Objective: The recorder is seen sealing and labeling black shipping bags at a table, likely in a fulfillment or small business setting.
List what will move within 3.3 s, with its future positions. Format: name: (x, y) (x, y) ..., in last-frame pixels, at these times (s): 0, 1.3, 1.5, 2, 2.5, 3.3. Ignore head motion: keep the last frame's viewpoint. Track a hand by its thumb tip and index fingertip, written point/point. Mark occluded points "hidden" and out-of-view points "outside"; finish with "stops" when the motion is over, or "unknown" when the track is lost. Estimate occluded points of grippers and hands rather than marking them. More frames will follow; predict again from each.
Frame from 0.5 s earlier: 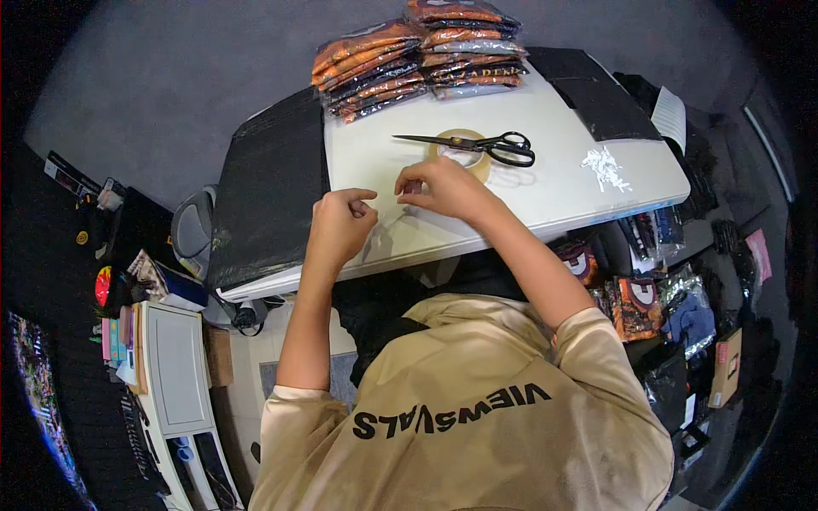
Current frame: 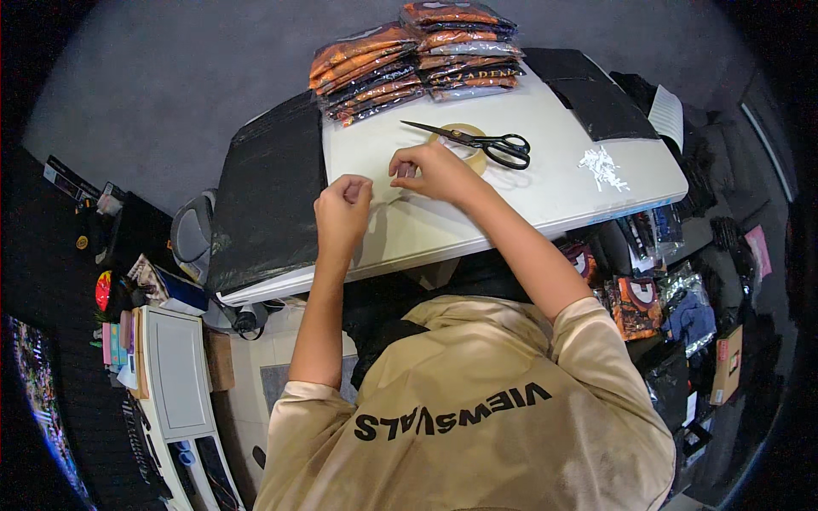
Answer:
strip of clear tape: (382, 183) (383, 165) (379, 164) (379, 164) (379, 164) (385, 174)
left hand: (368, 186)/(365, 184) (372, 167)/(368, 168) (372, 167)/(367, 165) (366, 163)/(365, 165) (378, 170)/(371, 164) (372, 176)/(367, 169)
right hand: (394, 186)/(396, 173) (394, 165)/(396, 158) (392, 164)/(394, 158) (392, 161)/(395, 155) (392, 163)/(393, 157) (413, 151)/(410, 123)

